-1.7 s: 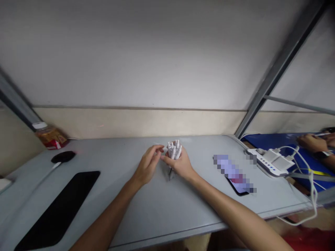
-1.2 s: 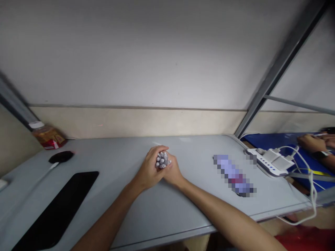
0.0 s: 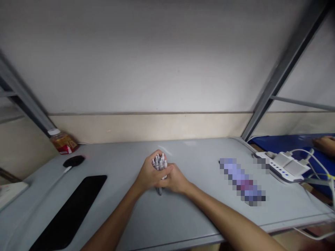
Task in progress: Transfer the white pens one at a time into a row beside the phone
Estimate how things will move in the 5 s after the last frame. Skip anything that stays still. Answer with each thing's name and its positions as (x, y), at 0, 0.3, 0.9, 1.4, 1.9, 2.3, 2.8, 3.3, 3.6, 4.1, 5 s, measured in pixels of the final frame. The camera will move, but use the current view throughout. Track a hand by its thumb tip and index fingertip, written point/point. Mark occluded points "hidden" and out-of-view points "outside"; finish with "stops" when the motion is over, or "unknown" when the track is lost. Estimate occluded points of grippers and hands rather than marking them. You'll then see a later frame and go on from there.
bunch of white pens: (160, 168) (155, 176) (152, 180) stops
white pen with grey grip: hidden hidden (167, 173) (171, 173) (167, 172) (167, 171) (169, 169) (168, 170) (167, 170) (175, 164) (172, 161)
left hand: (171, 168)/(164, 164) (168, 161)/(161, 158) (166, 160)/(160, 158) (162, 163)/(156, 163) (156, 160)/(154, 159) (150, 154)/(152, 156) (151, 155)/(153, 156) (157, 161)/(161, 159) (156, 163)/(161, 161) (156, 158)/(157, 158) (167, 161)/(169, 164)
right hand: (155, 186)/(157, 182) (157, 176)/(162, 167) (165, 167)/(164, 167) (164, 172)/(163, 170) (164, 179)/(161, 174) (161, 181)/(160, 172) (165, 176)/(163, 173) (165, 178)/(166, 176) (165, 179)/(165, 177) (170, 158)/(169, 164) (183, 156)/(186, 169)

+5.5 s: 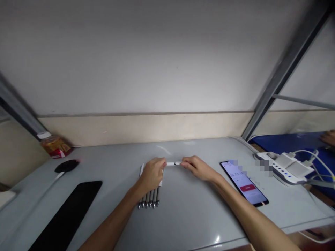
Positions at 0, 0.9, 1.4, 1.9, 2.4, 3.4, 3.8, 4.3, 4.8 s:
left hand: (161, 166)/(165, 170) (170, 169)/(170, 174) (171, 170)/(170, 174) (171, 170)/(174, 171) (167, 164)/(171, 162) (171, 169)/(173, 172) (168, 164)/(167, 169) (168, 165)/(168, 165) (170, 169)/(171, 164)
right hand: (182, 163)/(185, 171) (177, 171)/(176, 172) (177, 170)/(175, 171) (182, 168)/(179, 168) (188, 153)/(182, 153) (176, 168)/(174, 168) stops

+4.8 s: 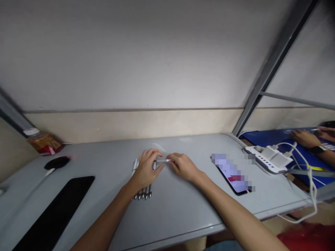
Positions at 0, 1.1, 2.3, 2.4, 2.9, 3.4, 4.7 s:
white pen with grey grip: (167, 160) (186, 156) (187, 157) (187, 157) (184, 162) (189, 172) (195, 177)
white pen with grey grip: hidden hidden (156, 178) (157, 178) (156, 179) (158, 180) (165, 163)
left hand: (163, 163)/(164, 159) (165, 168)/(165, 163) (163, 170)/(161, 162) (163, 169)/(161, 162) (159, 169)/(161, 164) (161, 171)/(162, 168) (166, 165)/(166, 165)
right hand: (170, 161)/(167, 161) (184, 143)/(183, 143) (185, 142)/(184, 138) (185, 142)/(184, 139) (178, 149)/(177, 150) (187, 162)/(185, 160) (173, 161)/(172, 162)

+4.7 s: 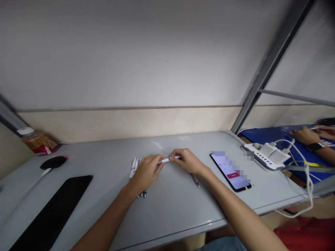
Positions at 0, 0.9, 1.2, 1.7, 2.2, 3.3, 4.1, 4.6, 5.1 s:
left hand: (164, 164)/(165, 163) (156, 159)/(157, 164) (158, 159)/(158, 162) (159, 160)/(160, 160) (158, 159)/(158, 164) (159, 160)/(159, 163) (159, 160)/(160, 162) (159, 161)/(161, 163) (156, 159)/(155, 167)

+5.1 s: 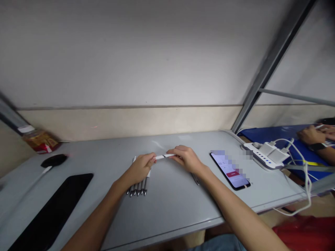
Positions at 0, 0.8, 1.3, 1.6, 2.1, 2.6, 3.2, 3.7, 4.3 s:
white pen with grey grip: (160, 157) (187, 150) (188, 149) (188, 151) (195, 158) (194, 168) (194, 168) (194, 168) (196, 173)
white pen with grey grip: hidden (148, 176) (149, 174) (149, 169) (151, 171) (150, 171) (151, 170) (151, 170) (160, 164)
left hand: (156, 158)/(155, 165) (149, 160)/(150, 159) (154, 163)/(155, 163) (156, 163)/(158, 163) (156, 167)/(159, 165) (156, 166)/(159, 165) (156, 166)/(159, 163) (156, 166)/(159, 163) (161, 164)/(163, 162)
right hand: (171, 158)/(166, 155) (186, 139)/(184, 134) (186, 138)/(183, 132) (187, 137)/(184, 133) (187, 145)/(187, 147) (190, 153)/(189, 154) (186, 154)/(188, 154) (185, 156)/(187, 154) (173, 159)/(170, 149)

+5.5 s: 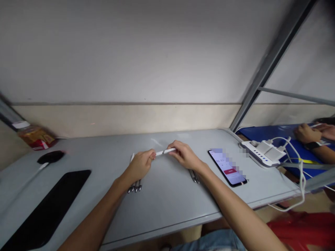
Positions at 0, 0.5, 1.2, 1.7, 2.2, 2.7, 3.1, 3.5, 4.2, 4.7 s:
left hand: (151, 156)/(153, 161) (157, 155)/(156, 160) (156, 155)/(156, 158) (154, 154)/(160, 151) (156, 155)/(159, 155) (158, 158)/(158, 161) stops
right hand: (169, 153)/(167, 153) (171, 151)/(171, 154) (171, 153)/(170, 154) (181, 149)/(176, 146) (176, 151)/(172, 148) (169, 156)/(167, 154) (170, 155)/(169, 152) (171, 154)/(171, 152) (172, 152)/(172, 157) (170, 156)/(169, 156)

